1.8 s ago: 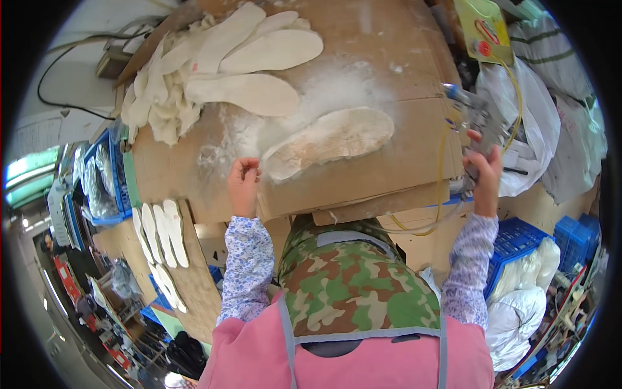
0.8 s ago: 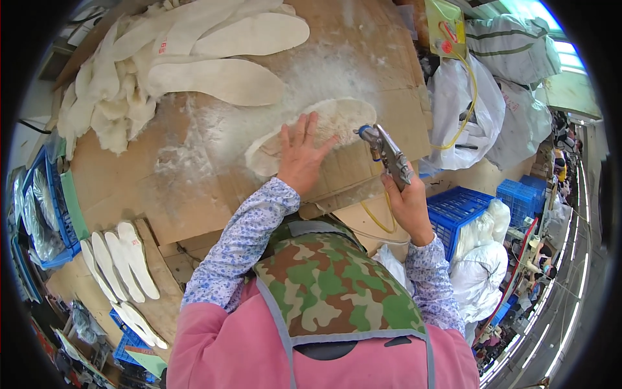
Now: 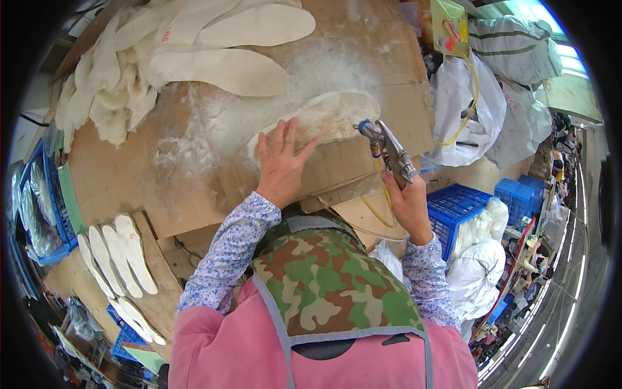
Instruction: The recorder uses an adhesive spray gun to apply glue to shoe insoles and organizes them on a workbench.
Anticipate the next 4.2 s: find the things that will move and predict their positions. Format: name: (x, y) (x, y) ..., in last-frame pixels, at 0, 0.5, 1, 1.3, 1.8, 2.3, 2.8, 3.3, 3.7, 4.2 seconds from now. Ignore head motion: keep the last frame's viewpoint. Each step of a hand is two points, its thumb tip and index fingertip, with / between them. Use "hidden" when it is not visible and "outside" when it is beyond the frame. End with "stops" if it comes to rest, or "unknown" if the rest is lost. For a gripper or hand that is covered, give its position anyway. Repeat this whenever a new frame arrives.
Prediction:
metal adhesive spray gun: (391, 151) (365, 158) (319, 175) (303, 184) (334, 164) (384, 147) (361, 156) (432, 130) (443, 133) (439, 127)
brown-stained fleece insole: (316, 121) (316, 121) (316, 121) (316, 121) (316, 121) (314, 124) (316, 122) (321, 121) (314, 120) (220, 218)
left hand: (292, 163)/(314, 140) (268, 180)/(283, 155) (259, 189)/(271, 165) (257, 192)/(267, 167) (254, 180)/(250, 157) (254, 159)/(246, 142) (252, 157)/(247, 146) (267, 151)/(258, 138) (267, 148)/(262, 141) (206, 269)/(192, 231)
right hand: (386, 174)/(389, 167) (364, 182)/(366, 170) (329, 198)/(330, 182) (318, 206)/(316, 189) (341, 188)/(343, 173) (379, 167)/(381, 161) (365, 179)/(366, 165) (419, 152)/(416, 144) (433, 151)/(430, 141) (428, 147)/(420, 140)

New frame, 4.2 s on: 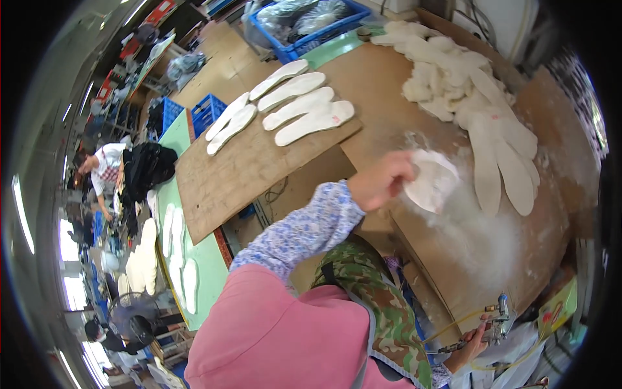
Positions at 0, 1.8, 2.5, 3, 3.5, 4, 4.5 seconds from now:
metal adhesive spray gun: (500, 323) (462, 315) (467, 332) (463, 324) (462, 328) (466, 280) (449, 239)
brown-stained fleece insole: (433, 183) (233, 149) stops
white fleece insole: (486, 170) (486, 170) (500, 182) (487, 158) (509, 239) (468, 226) (467, 229)
left hand: (411, 177)/(429, 165) (461, 111)/(463, 95) (496, 130)/(505, 129) (479, 120)/(485, 119) (502, 191)/(509, 196) (434, 200)/(444, 193) (430, 201)/(436, 191)
right hand: (484, 324)/(484, 318) (447, 314)/(448, 311) (451, 331)/(457, 326) (446, 323)/(452, 318) (447, 326)/(451, 321) (447, 287)/(452, 284) (440, 253)/(449, 247)

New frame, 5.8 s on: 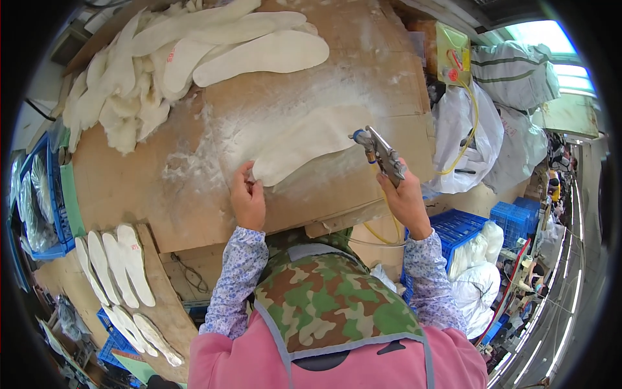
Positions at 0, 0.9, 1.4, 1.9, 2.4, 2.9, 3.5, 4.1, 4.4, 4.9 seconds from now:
metal adhesive spray gun: (382, 154) (387, 147) (349, 171) (399, 159) (457, 152) (398, 168) (317, 212) (319, 219) (322, 221) (350, 211)
white fleece insole: (309, 139) (306, 139) (310, 139) (312, 133) (277, 151) (187, 308) (198, 324) (188, 325) (177, 323) (166, 329)
left hand: (258, 183)/(251, 165) (257, 183)/(251, 165) (258, 182)/(251, 163) (259, 175)/(254, 156) (235, 243)/(218, 196) (183, 368)/(167, 359) (198, 367)/(190, 370) (180, 335)/(177, 331) (170, 338)/(167, 335) (168, 214)/(169, 205)
right hand: (382, 176)/(386, 165) (385, 168)/(388, 158) (357, 192)/(357, 179) (396, 181)/(398, 171) (445, 175)/(439, 159) (391, 196)/(383, 174) (321, 239)/(313, 216) (324, 245)/(319, 223) (325, 246)/(319, 225) (343, 241)/(341, 240)

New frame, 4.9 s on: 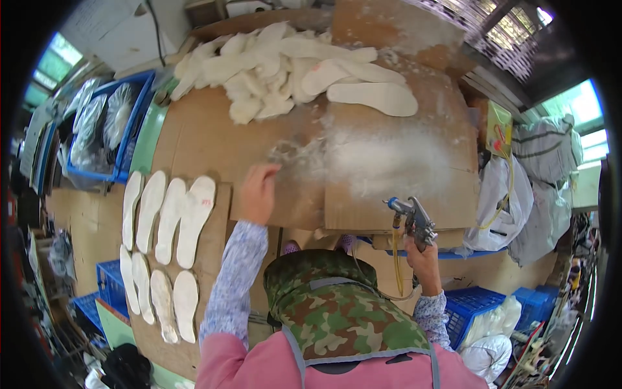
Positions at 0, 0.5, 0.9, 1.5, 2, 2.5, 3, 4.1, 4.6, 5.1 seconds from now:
metal adhesive spray gun: (416, 220) (456, 231) (502, 210) (498, 206) (507, 237) (476, 218) (416, 208) (457, 199) (451, 199) (444, 198)
white fleece insole: (374, 97) (378, 95) (467, 146) (477, 160) (497, 149) (397, 171) (392, 174) stops
left hand: (266, 180)/(271, 173) (335, 87)/(320, 81) (445, 120)/(446, 115) (473, 136)/(479, 128) (491, 136)/(498, 132) (352, 172)/(355, 158) (346, 178)/(343, 165) (402, 195)/(419, 184) (397, 197)/(413, 185) (389, 200)/(406, 184)
right hand: (406, 244)/(404, 243) (448, 246)/(447, 245) (491, 226)/(491, 215) (490, 224)/(490, 216) (496, 247)/(498, 236) (465, 236)/(466, 225) (420, 225)/(421, 212) (453, 214)/(456, 208) (449, 214)/(451, 208) (441, 213)/(443, 207)

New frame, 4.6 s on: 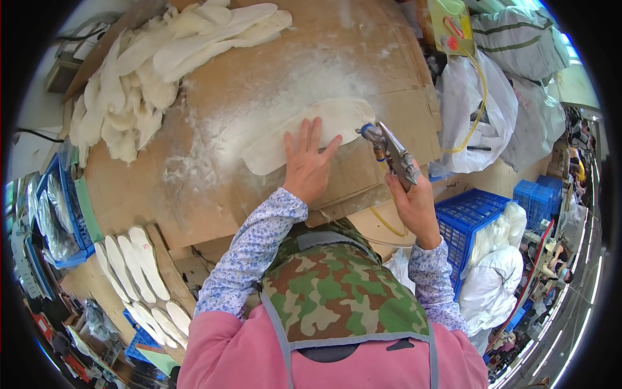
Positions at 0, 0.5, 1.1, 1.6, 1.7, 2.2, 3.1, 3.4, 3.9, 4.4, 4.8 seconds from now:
metal adhesive spray gun: (392, 152) (378, 154) (398, 148) (354, 155) (344, 157) (311, 173) (333, 156) (365, 138) (369, 153) (402, 154) (451, 137)
white fleece insole: (307, 132) (307, 132) (307, 132) (307, 132) (307, 132) (307, 132) (312, 131) (308, 132) (308, 130) (313, 125) (302, 111)
left hand: (321, 161)/(338, 138) (310, 168)/(325, 142) (298, 174)/(310, 149) (283, 180)/(290, 156) (280, 181)/(287, 158) (262, 192)/(267, 170) (259, 165)/(252, 150) (258, 165)/(250, 151) (256, 161)/(244, 148) (258, 155)/(252, 144) (252, 154)/(243, 125)
right hand: (391, 176)/(395, 165) (378, 178)/(380, 168) (392, 172)/(398, 166) unknown

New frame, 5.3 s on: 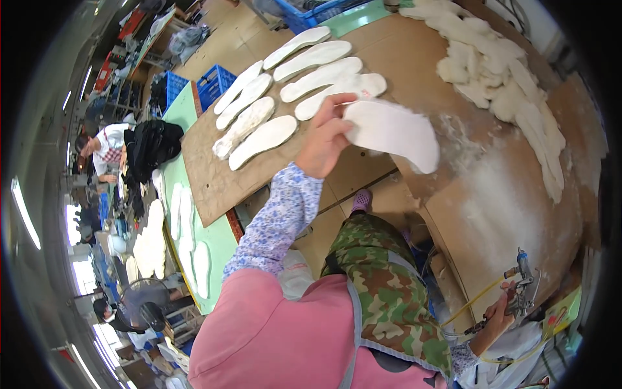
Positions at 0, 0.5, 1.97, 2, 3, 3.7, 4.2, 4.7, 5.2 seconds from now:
metal adhesive spray gun: (522, 287) (492, 228) (469, 241) (472, 245) (478, 301) (475, 316) (497, 296) (478, 326) (477, 317)
white fleece insole: (393, 131) (307, 144) (320, 137) (320, 137) (320, 137) (320, 137) (320, 137) hidden hidden
white fleece insole: hidden hidden hidden hidden (526, 92) (520, 203) (520, 202) (574, 272) (499, 221)
left hand: (350, 126)/(355, 99) (272, 140)/(276, 124) (253, 164)/(259, 164) (252, 163)/(257, 163) (525, 105)/(522, 93) (504, 176)/(507, 172) (523, 187)/(528, 188) (582, 267)/(587, 262) (485, 186)/(496, 181)
right hand: (505, 295)/(513, 284) (474, 243)/(482, 232) (450, 254)/(459, 244) (452, 257)/(461, 247) (460, 301)/(464, 299) (460, 315)/(468, 311) (477, 296)/(487, 291) (465, 323)/(473, 320) (462, 316)/(470, 312)

